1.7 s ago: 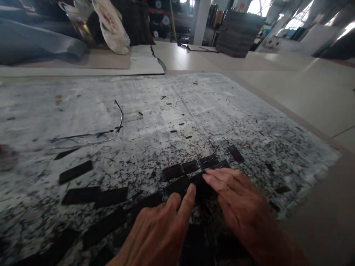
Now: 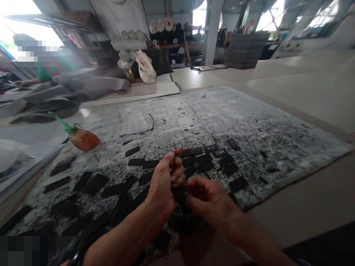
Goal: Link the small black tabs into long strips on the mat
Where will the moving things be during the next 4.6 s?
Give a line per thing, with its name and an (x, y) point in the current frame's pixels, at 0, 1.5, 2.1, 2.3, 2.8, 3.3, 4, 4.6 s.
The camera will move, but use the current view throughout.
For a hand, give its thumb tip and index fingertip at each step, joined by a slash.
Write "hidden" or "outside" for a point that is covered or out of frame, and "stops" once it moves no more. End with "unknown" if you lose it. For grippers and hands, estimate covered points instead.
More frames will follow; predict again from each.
small black rectangular tab: (180, 194) (216, 152) (216, 152) (216, 152) (215, 151) (217, 151) stops
left hand: (176, 154)/(181, 151) (204, 161)/(215, 156) (200, 168)/(215, 155) stops
right hand: (186, 202)/(182, 197) (221, 149)/(222, 154) (220, 149)/(221, 154) (220, 148)/(221, 154) (220, 148)/(221, 154) (222, 147)/(221, 151) (226, 148)/(226, 151) (234, 137)/(232, 140)

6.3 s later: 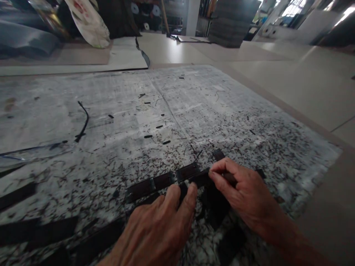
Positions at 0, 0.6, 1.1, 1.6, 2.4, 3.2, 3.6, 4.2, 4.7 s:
small black rectangular tab: (201, 177) (201, 179) (202, 177) (200, 178) (203, 178) (202, 181) (205, 185) outside outside
left hand: (172, 216)/(194, 189) (175, 215)/(194, 188) (177, 211)/(195, 187) (182, 212)/(194, 192) (184, 212)/(197, 188) (189, 211)/(197, 188) (195, 217)/(198, 199) (165, 188)/(185, 176) (184, 192)/(199, 182)
right hand: (214, 175)/(212, 178) (212, 171)/(207, 173) (231, 178)/(214, 174) (214, 197)/(196, 184) (225, 191)/(203, 179) (219, 193)/(202, 185) (232, 196)/(215, 184) outside/(195, 260) outside

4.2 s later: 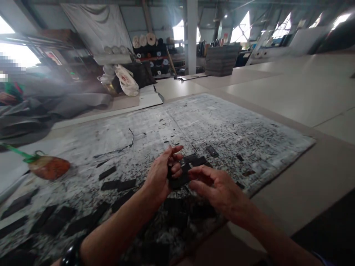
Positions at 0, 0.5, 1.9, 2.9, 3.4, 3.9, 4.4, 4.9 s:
small black rectangular tab: (180, 180) (185, 182) (228, 151) (226, 156) (221, 154) (218, 152) (215, 153) (210, 151)
left hand: (174, 149)/(183, 149) (181, 151)/(189, 151) (205, 147)/(210, 144) (214, 160)/(216, 156) (205, 150)/(212, 150) (206, 152)/(210, 156) (204, 150)/(210, 146) (196, 152)/(205, 153)
right hand: (191, 182)/(187, 176) (189, 187)/(191, 193) (230, 151)/(231, 154) (228, 156)/(227, 159) (225, 154)/(225, 157) (222, 152)/(221, 155) (220, 151)/(218, 154) (215, 149)/(215, 154)

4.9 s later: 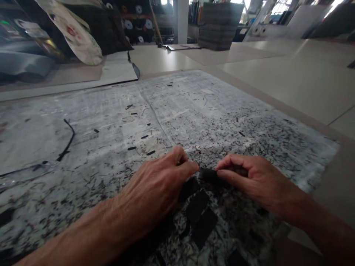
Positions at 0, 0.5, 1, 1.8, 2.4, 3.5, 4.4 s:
left hand: (182, 179)/(199, 179) (181, 207)/(210, 186) (184, 204)/(206, 183) (185, 200)/(204, 182) (182, 203)/(205, 185) (180, 202)/(204, 185) (178, 195)/(202, 178)

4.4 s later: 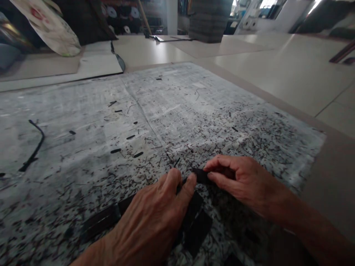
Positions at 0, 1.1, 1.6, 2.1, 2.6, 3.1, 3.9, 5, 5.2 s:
small black rectangular tab: (201, 176) (207, 176) (204, 176) (205, 175) (206, 176) (205, 175) (207, 177) (207, 181) (213, 179)
left hand: (170, 200)/(195, 179) (165, 202)/(196, 179) (169, 199)/(196, 177) (170, 201)/(197, 177) (169, 201)/(197, 178) (173, 199)/(198, 178) (172, 200)/(197, 177) (178, 200)/(199, 181) (177, 192)/(198, 174)
right hand: (210, 176)/(204, 177) (222, 167)/(217, 164) (215, 174)/(206, 168) (216, 175)/(206, 169) (222, 169)/(212, 164) (227, 180)/(203, 170) (248, 192)/(222, 181) (219, 183)/(221, 182) (225, 185)/(226, 181)

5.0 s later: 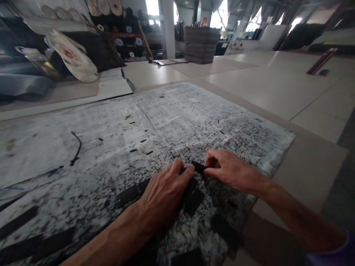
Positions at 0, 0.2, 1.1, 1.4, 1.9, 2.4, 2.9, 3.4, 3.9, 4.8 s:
small black rectangular tab: (200, 168) (204, 166) (205, 187) (209, 195) (210, 213) hidden hidden hidden hidden hidden
left hand: (179, 180)/(194, 168) (178, 174)/(193, 162) (184, 166)/(191, 162) (189, 164)/(193, 156) (200, 196)/(200, 185) unknown
right hand: (209, 170)/(209, 168) (212, 170)/(213, 167) (211, 195)/(211, 190) (216, 202)/(215, 198) (219, 223)/(215, 217) unknown

